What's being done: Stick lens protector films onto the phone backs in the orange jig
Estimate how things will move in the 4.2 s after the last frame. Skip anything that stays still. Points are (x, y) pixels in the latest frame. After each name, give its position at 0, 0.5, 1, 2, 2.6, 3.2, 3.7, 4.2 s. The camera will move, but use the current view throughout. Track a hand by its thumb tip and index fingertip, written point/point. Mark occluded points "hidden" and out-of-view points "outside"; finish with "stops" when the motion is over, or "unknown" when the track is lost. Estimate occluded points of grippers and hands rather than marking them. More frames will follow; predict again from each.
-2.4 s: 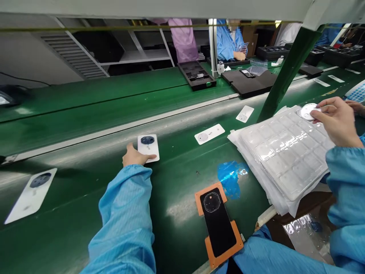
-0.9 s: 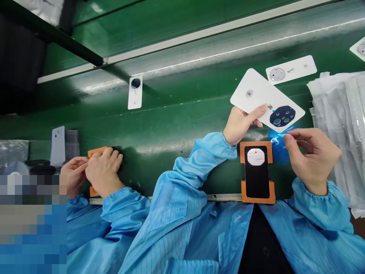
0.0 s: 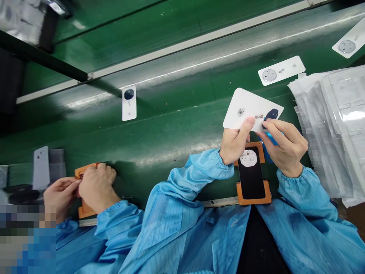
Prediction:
white phone back cover: (252, 112) (254, 115) (268, 127) hidden (255, 178) (254, 176) (253, 175) (252, 173)
blue peel-off film: hidden hidden (279, 132) (276, 123) hidden hidden hidden hidden
left hand: (253, 119)/(256, 119) (256, 123)/(260, 123) (270, 138)/(276, 125) unknown
right hand: (260, 133)/(260, 123) (262, 129)/(264, 124) (274, 124)/(271, 126) (282, 130)/(281, 131) (271, 176)/(259, 170) (266, 173)/(253, 166) (259, 171)/(247, 159) (265, 179)/(251, 165)

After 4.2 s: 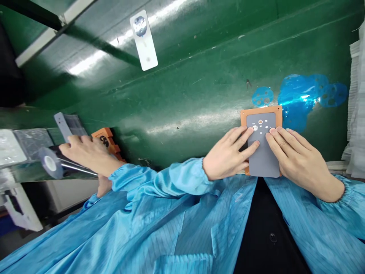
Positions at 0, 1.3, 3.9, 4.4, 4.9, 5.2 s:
white phone back cover: (263, 145) (338, 110) outside stops
white phone back cover: (144, 40) (144, 40) hidden hidden hidden outside
round white lens protector: hidden hidden hidden hidden (292, 140) (261, 122)
left hand: (250, 161)/(258, 142) (274, 105)/(277, 98) unknown
right hand: (280, 152)/(265, 135) (333, 126)/(328, 108) unknown

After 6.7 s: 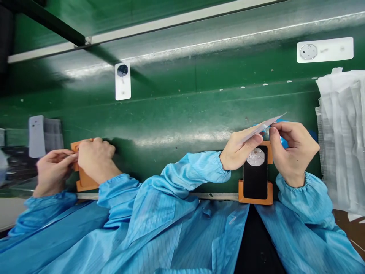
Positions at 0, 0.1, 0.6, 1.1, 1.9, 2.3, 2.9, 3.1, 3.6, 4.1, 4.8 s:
white phone back cover: (262, 127) (266, 128) (251, 109) (261, 176) (260, 177) (257, 175) stops
blue peel-off film: (268, 128) (270, 130) (278, 122) hidden hidden hidden hidden hidden hidden hidden hidden
left hand: (259, 138)/(271, 125) (261, 141)/(274, 122) (248, 115)/(256, 114) (250, 175)/(266, 164) (247, 175)/(255, 165) (245, 172)/(253, 163) (244, 183)/(252, 169) (243, 182)/(250, 167) (243, 184)/(250, 168) (244, 193)/(251, 170) (261, 148)/(249, 144)
right hand: (272, 130)/(270, 130) (273, 130)/(271, 130) (286, 130)/(285, 132) (297, 166)/(294, 154) (274, 178)/(260, 171) (267, 171)/(253, 158) (268, 179)/(259, 163) stops

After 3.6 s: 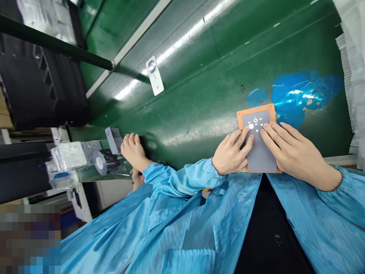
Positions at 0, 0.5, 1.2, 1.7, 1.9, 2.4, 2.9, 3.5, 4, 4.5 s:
white phone back cover: (259, 142) (259, 141) (260, 142) (296, 99) (301, 92) outside outside stops
left hand: (248, 155)/(253, 138) (248, 162)/(254, 139) (263, 114)/(251, 114) (254, 106)/(262, 96) (250, 107)/(253, 108) outside (280, 18)/(272, 27) unknown

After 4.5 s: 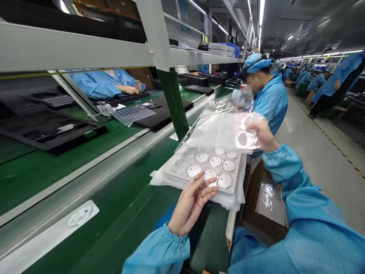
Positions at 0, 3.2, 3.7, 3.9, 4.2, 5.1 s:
round white lens protector: hidden (198, 169) (175, 235) outside outside outside
left hand: (204, 179)/(205, 173) outside outside outside outside (121, 247)/(121, 239)
right hand: (247, 130)/(245, 121) (182, 171)/(187, 159) unknown

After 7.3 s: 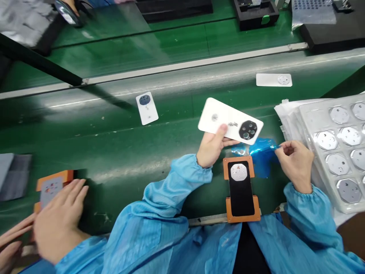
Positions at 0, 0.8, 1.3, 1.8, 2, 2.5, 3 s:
white phone back cover: (230, 121) (245, 194) (244, 190) (242, 188) (242, 187) (242, 188) (275, 166)
left hand: (229, 124)/(234, 117) (238, 200)/(248, 187) (232, 188)/(238, 181) (232, 200)/(236, 187) (233, 192)/(236, 174) (244, 164)/(236, 160) (254, 168)/(252, 158)
right hand: (278, 149)/(278, 151) (257, 193)/(246, 187) (255, 186)/(241, 177) (254, 194)/(240, 179) (255, 195)/(241, 180) (255, 195)/(240, 181) (272, 171)/(266, 165)

